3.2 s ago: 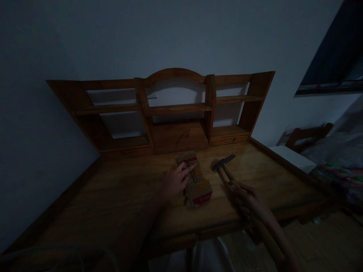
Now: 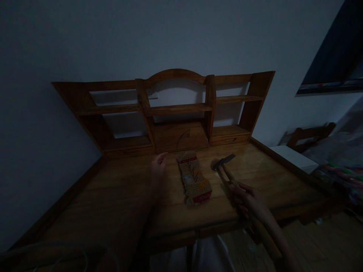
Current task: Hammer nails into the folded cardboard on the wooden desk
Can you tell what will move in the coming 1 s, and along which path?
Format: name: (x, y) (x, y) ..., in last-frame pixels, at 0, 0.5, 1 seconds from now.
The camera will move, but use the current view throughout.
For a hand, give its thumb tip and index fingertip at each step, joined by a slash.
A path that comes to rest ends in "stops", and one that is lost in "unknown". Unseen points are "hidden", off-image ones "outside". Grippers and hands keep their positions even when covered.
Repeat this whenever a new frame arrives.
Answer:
left hand: (165, 158)/(167, 154) (176, 170)/(176, 164) (179, 168)/(179, 163)

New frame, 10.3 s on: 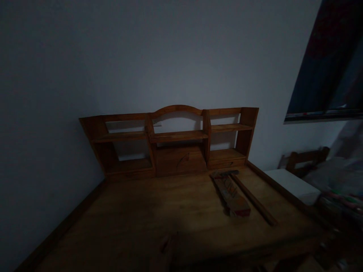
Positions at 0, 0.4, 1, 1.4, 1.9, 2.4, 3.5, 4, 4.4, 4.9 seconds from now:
folded brown and red cardboard: (230, 193) (230, 193) (227, 194) (220, 194) (220, 196) (198, 205) (186, 211) stops
small metal nail: hidden (178, 235) (180, 237) (181, 237) (183, 238) (183, 238) (171, 182) (171, 185) (177, 187) (179, 188)
small metal nail: hidden hidden hidden hidden hidden (236, 218) (230, 204) (186, 179) (182, 184) (180, 193)
left hand: (179, 234)/(176, 242) (179, 237)/(178, 245) (182, 238)/(175, 254) (182, 238)/(175, 254) (182, 240)/(175, 255) (183, 240)/(179, 255) (171, 183)/(173, 186) (173, 186)/(174, 184) (177, 189)/(179, 186) (179, 189)/(181, 189)

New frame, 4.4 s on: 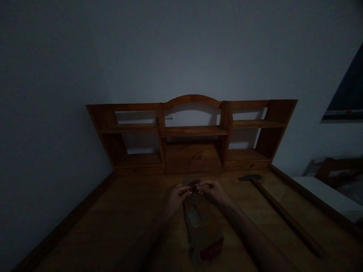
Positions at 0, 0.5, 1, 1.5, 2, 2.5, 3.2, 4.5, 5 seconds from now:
small metal nail: (191, 190) (193, 191) (191, 188) (188, 188) (189, 190) (193, 194) (198, 203) (194, 191) (192, 190)
small metal nail: (197, 187) (195, 197) (193, 197) (195, 195) (193, 199) (203, 193) (201, 203) (202, 190) (198, 193)
left hand: (191, 192)/(193, 189) (193, 192)/(194, 192) (191, 188)/(192, 189) (188, 188)/(188, 189) (189, 190)/(189, 191) (193, 195)/(193, 195) (198, 205)/(199, 203) (193, 193)/(193, 191) (192, 191)/(191, 188)
right hand: (200, 189)/(197, 187) (196, 201)/(194, 198) (195, 200)/(194, 197) (196, 198)/(195, 195) (194, 201)/(194, 198) (205, 194)/(205, 192) (205, 208)/(203, 204) (205, 191)/(202, 190) (203, 195)/(200, 193)

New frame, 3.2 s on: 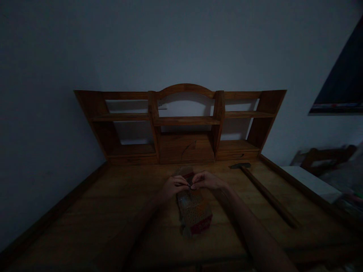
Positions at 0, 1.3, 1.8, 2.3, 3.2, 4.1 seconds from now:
small metal nail: (189, 186) (185, 176) (183, 175) (184, 173) (177, 171) (181, 177)
small metal nail: (192, 186) (193, 174) (189, 177) (187, 172) (188, 172) (192, 173)
left hand: (189, 188)/(190, 186) (185, 177)/(185, 176) (184, 176)/(183, 174) (183, 175)/(183, 173) (176, 172)/(177, 169) (182, 178)/(180, 176)
right hand: (194, 189)/(193, 186) (195, 175)/(193, 174) (194, 178)/(192, 178) (189, 172)/(188, 171) (189, 171)/(189, 172) (193, 172)/(193, 171)

